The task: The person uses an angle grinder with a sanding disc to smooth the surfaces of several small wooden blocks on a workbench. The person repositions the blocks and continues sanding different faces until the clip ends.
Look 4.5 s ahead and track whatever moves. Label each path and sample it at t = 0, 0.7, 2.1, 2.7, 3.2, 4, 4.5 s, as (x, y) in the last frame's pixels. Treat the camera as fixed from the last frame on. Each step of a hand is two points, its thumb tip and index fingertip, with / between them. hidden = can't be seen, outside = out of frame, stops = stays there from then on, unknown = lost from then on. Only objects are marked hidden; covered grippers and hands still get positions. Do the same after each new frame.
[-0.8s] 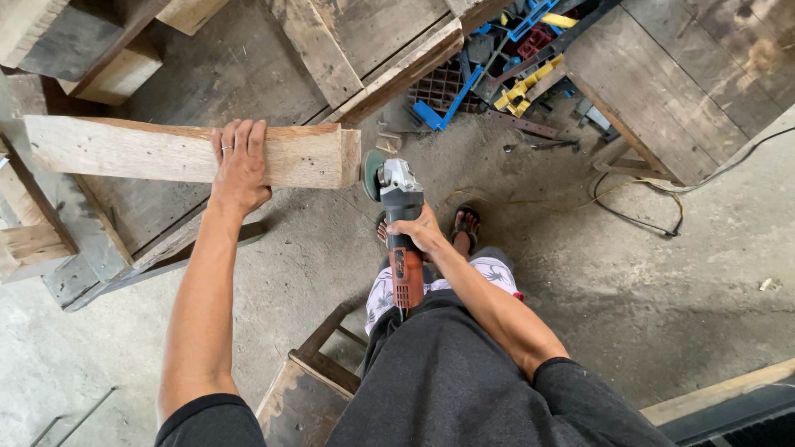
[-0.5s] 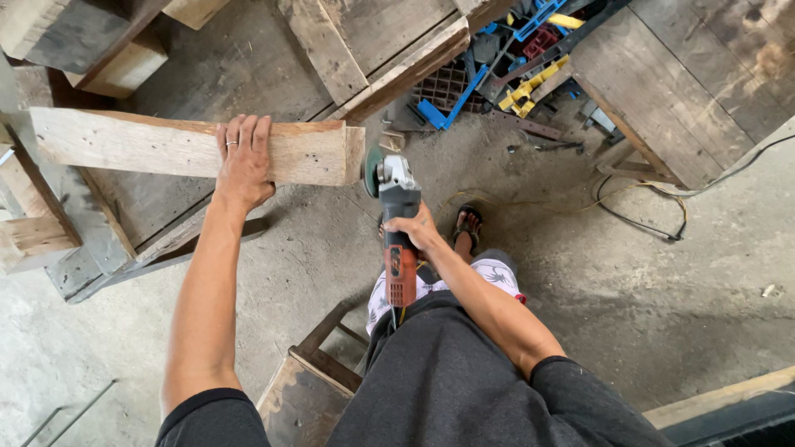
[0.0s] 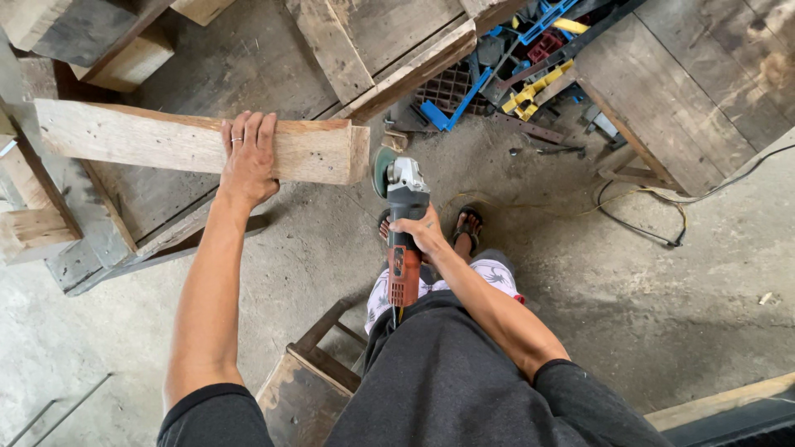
long pale wooden block: (202, 144) (214, 136) (202, 95) (229, 99) (228, 113) stops
orange and black angle grinder: (405, 223) (480, 195) (540, 208) (479, 179) (429, 196) stops
left hand: (271, 178)/(272, 114) (268, 168)/(196, 135) (319, 73)/(285, 84) (299, 133)/(307, 55) (291, 150)/(304, 77) (296, 149)/(304, 71) (302, 153)/(308, 68)
right hand: (390, 223)/(395, 202) (478, 184)/(481, 174) (545, 200)/(550, 185) (467, 181)/(483, 157) (418, 199)/(427, 167) (414, 204)/(427, 169) (412, 209)/(425, 168)

